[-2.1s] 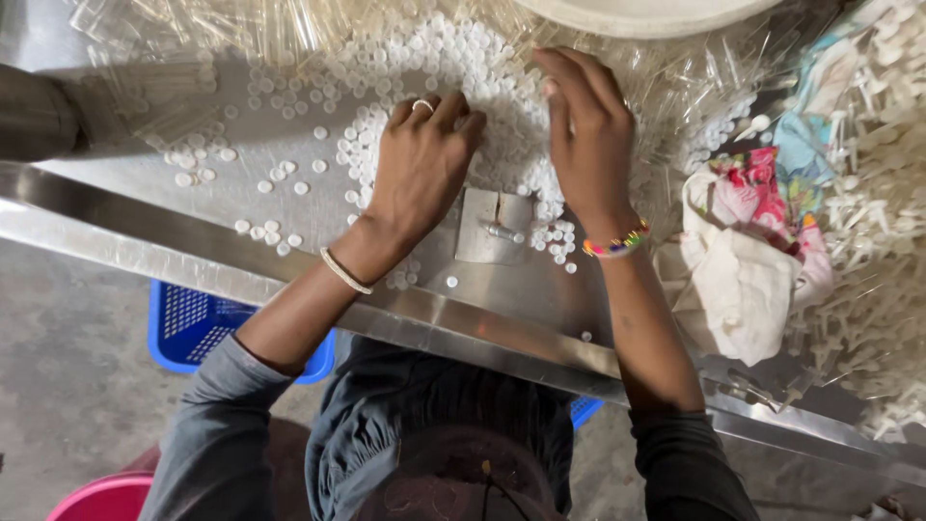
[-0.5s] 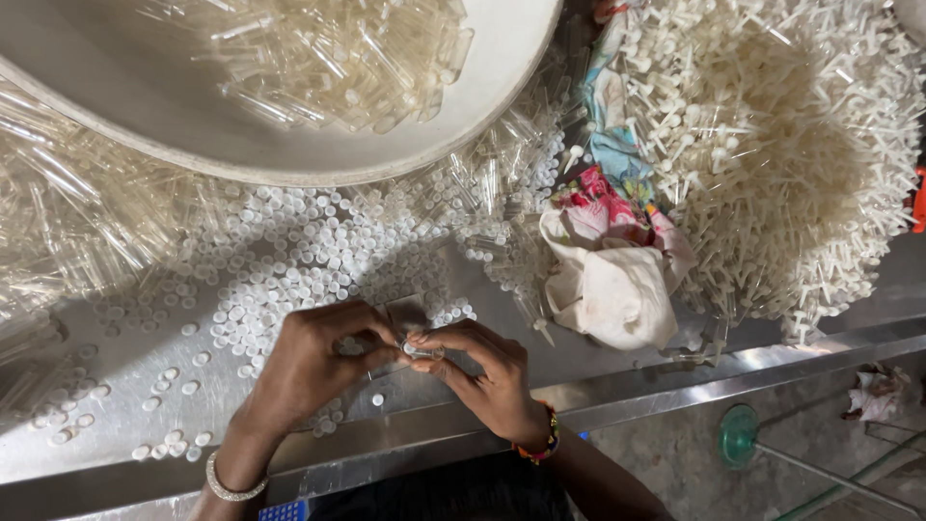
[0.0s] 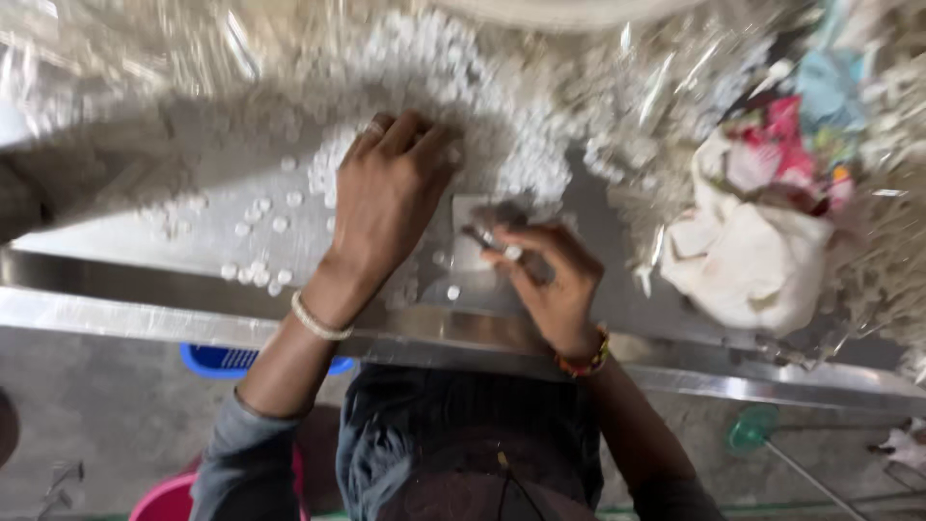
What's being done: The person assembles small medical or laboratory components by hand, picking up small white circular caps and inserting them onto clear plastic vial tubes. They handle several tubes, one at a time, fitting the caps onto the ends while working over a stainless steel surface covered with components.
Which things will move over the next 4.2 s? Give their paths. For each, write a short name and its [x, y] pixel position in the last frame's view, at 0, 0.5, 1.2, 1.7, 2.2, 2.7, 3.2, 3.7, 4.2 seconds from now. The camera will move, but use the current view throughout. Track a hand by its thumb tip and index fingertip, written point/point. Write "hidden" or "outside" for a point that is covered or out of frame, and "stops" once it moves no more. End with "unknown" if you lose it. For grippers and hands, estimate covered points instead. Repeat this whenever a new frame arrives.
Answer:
left hand: [453, 161]/[454, 138] [433, 156]/[436, 144] [499, 231]/[510, 217] [504, 254]/[505, 226] [450, 182]/[458, 162] [459, 174]/[470, 161] [497, 243]/[501, 229] [495, 241]/[482, 222] [428, 179]/[430, 173]
right hand: [490, 245]/[505, 219] [465, 43]/outside [525, 212]/[551, 233] [511, 230]/[529, 238] [477, 215]/[492, 208] [507, 87]/[513, 85] [501, 116]/[526, 116] [512, 237]/[530, 248] [471, 241]/[513, 249]

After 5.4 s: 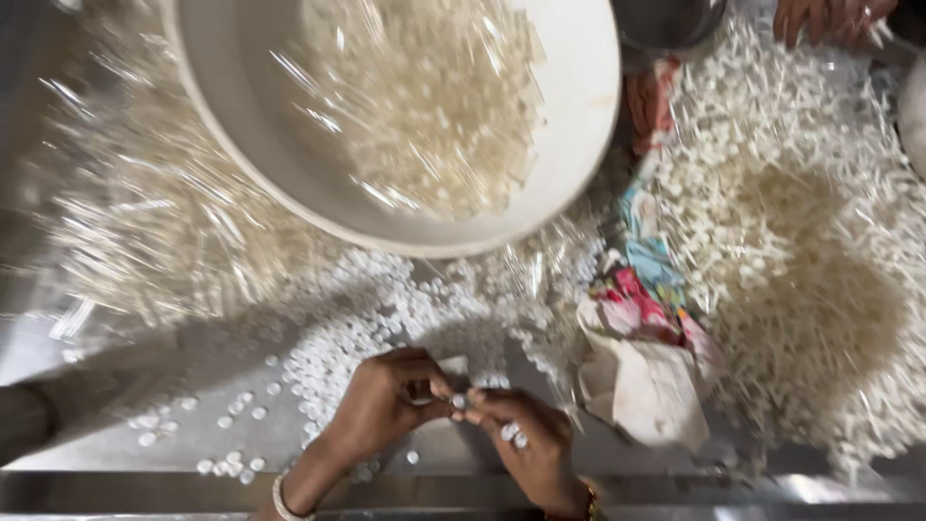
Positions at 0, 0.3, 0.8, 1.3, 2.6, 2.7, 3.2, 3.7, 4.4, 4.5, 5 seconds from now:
bunch of clear tubes with white caps: [514, 434] [480, 421] [450, 405] [512, 395] [432, 285] [472, 339] [450, 415] [453, 409] [479, 369] [487, 387] [505, 410]
small white cap: [459, 401] [466, 393] [479, 382] [490, 371] hidden hidden hidden hidden hidden hidden hidden
small white cap: hidden hidden hidden hidden hidden hidden hidden hidden hidden [432, 367] [449, 399]
left hand: [453, 410]/[449, 392] [442, 385]/[447, 361] [416, 439]/[419, 409] [379, 437]/[385, 400] [443, 374]/[456, 359] [448, 392]/[460, 374] [439, 380]/[444, 366] [393, 346]/[388, 339] [409, 354]/[416, 337] [422, 377]/[440, 360] [444, 412]/[439, 395]
right hand: [472, 411]/[482, 396] [452, 403]/[462, 389] [432, 395]/[436, 372] [488, 379]/[486, 361] [425, 287]/[428, 257] [446, 333]/[453, 318] [435, 400]/[444, 388] [415, 400]/[438, 397] [447, 357]/[467, 348] [453, 380]/[472, 371] [475, 395]/[490, 395]

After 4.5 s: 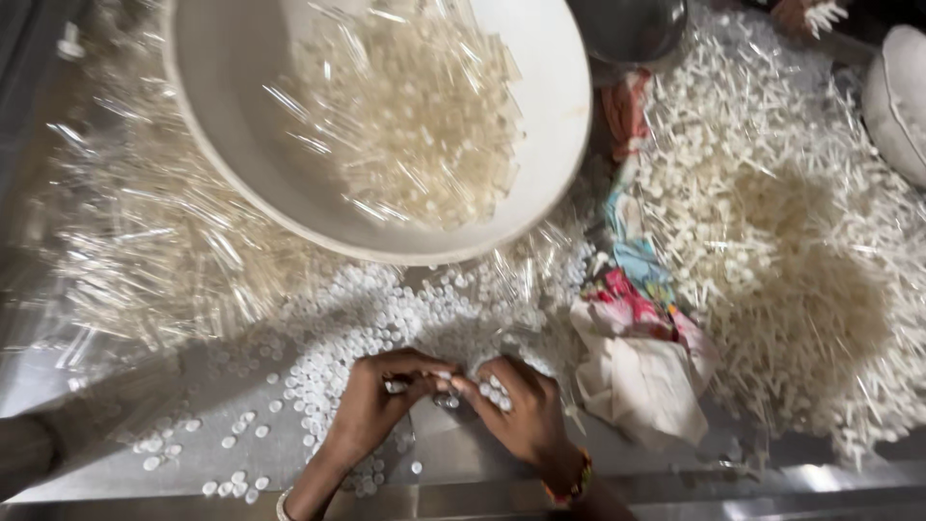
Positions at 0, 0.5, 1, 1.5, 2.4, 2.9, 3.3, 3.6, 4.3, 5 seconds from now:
bunch of clear tubes with white caps: [495, 392] [512, 412] hidden hidden [430, 338] [497, 427] [459, 431] [518, 364] [502, 418] [463, 425]
small white cap: [443, 375] [460, 406] hidden hidden hidden hidden hidden hidden hidden hidden
clear plastic tube: hidden hidden hidden hidden hidden [458, 410] [431, 413] hidden hidden hidden
clear plastic tube: hidden hidden hidden hidden hidden hidden hidden hidden [464, 405] [443, 408]
left hand: [434, 385]/[449, 368] [456, 420]/[451, 404] [410, 368]/[406, 334] [441, 376]/[443, 365] [452, 417]/[451, 402] [447, 422]/[435, 405] [409, 379]/[410, 356] [409, 358]/[405, 356] [429, 408]/[434, 402] [427, 378]/[430, 357]
right hand: [462, 387]/[480, 378] [484, 399]/[498, 398] [451, 415]/[440, 394] [493, 310]/[471, 291] [429, 336]/[399, 317] [470, 410]/[472, 398] [430, 422]/[440, 409] [486, 350]/[500, 347] [464, 410]/[469, 391] [437, 414]/[443, 403]

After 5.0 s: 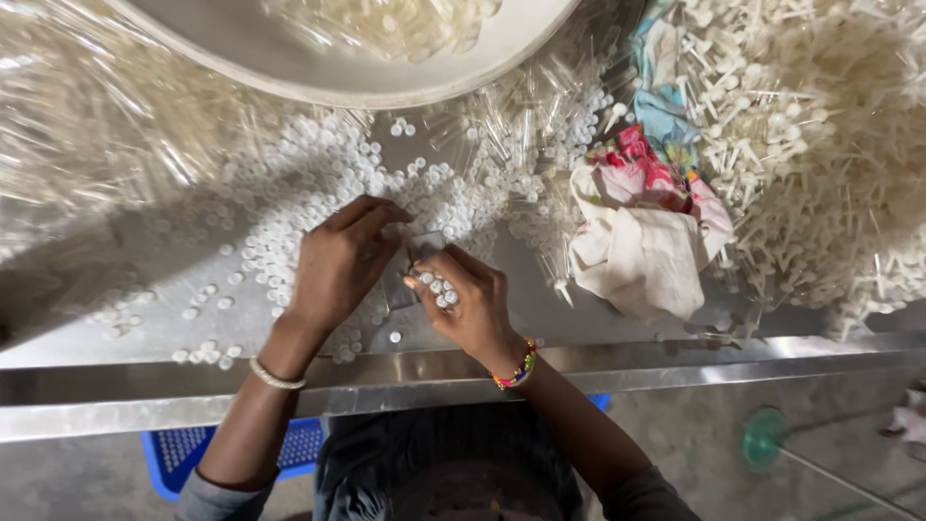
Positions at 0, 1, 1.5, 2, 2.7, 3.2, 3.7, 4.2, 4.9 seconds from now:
bunch of clear tubes with white caps: [440, 291] [455, 291] [475, 179] hidden hidden hidden hidden hidden hidden
left hand: [400, 239]/[404, 215] [406, 231]/[404, 216] [392, 243]/[388, 205] [377, 228]/[377, 214] [423, 267]/[429, 250] [433, 295]/[442, 280] [407, 252]/[404, 208] [381, 233]/[378, 229] [429, 289]/[430, 271]
right hand: [412, 278]/[419, 267] [419, 275]/[434, 263] [432, 164]/[472, 133] [403, 146]/[388, 136] [393, 177]/[387, 158] [455, 276]/[471, 272] [437, 287]/[433, 275] [422, 201]/[412, 198] [470, 276]/[487, 257]

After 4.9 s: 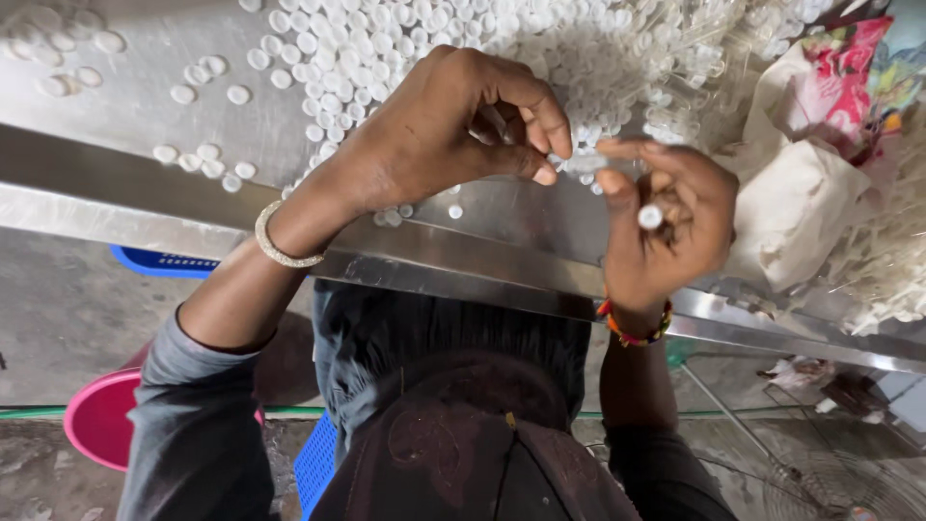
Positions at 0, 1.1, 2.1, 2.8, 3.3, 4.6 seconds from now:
bunch of clear tubes with white caps: [651, 217] hidden [586, 239] [664, 143] [598, 95] outside
left hand: [545, 169]/[560, 144] [513, 67]/[518, 56] [517, 119]/[523, 103] [472, 45]/[483, 19] [529, 160]/[541, 136] [521, 33]/[539, 14]
right hand: [607, 169]/[649, 153] [693, 23]/outside [531, 181]/[565, 180] [631, 81]/[677, 51] [597, 88]/[626, 13] outside

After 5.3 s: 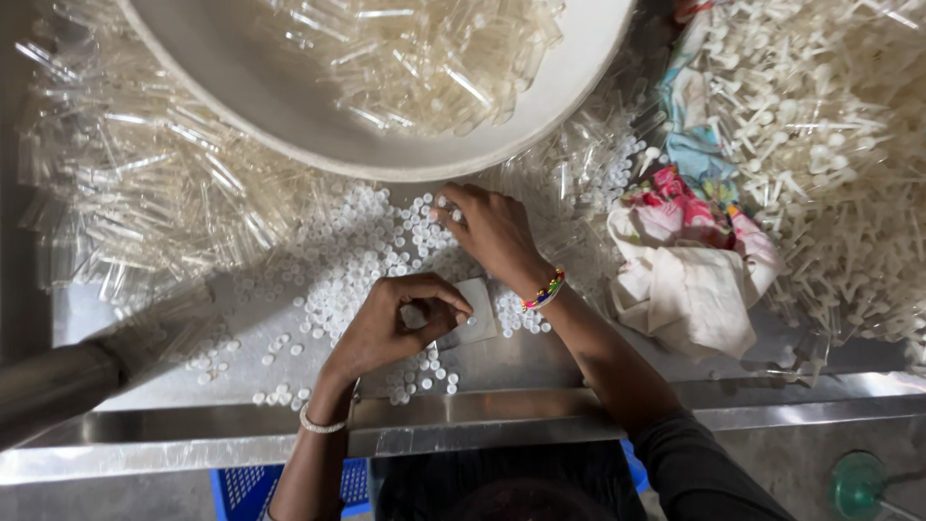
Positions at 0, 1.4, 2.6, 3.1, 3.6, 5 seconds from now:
bunch of clear tubes with white caps: [453, 214] [443, 331] [491, 310] [436, 328] [514, 256] [457, 328]
clear plastic tube: hidden hidden [450, 298] [425, 309] hidden hidden
left hand: [449, 323]/[466, 309] [392, 272]/[390, 256] [429, 311]/[429, 308] [413, 278]/[407, 276] [391, 265]/[397, 267] [395, 276]/[402, 261]
right hand: [435, 215]/[443, 195] [417, 317]/[434, 310] [460, 304]/[462, 286] [454, 313]/[442, 305] [478, 253]/[481, 245] [431, 319]/[435, 309]

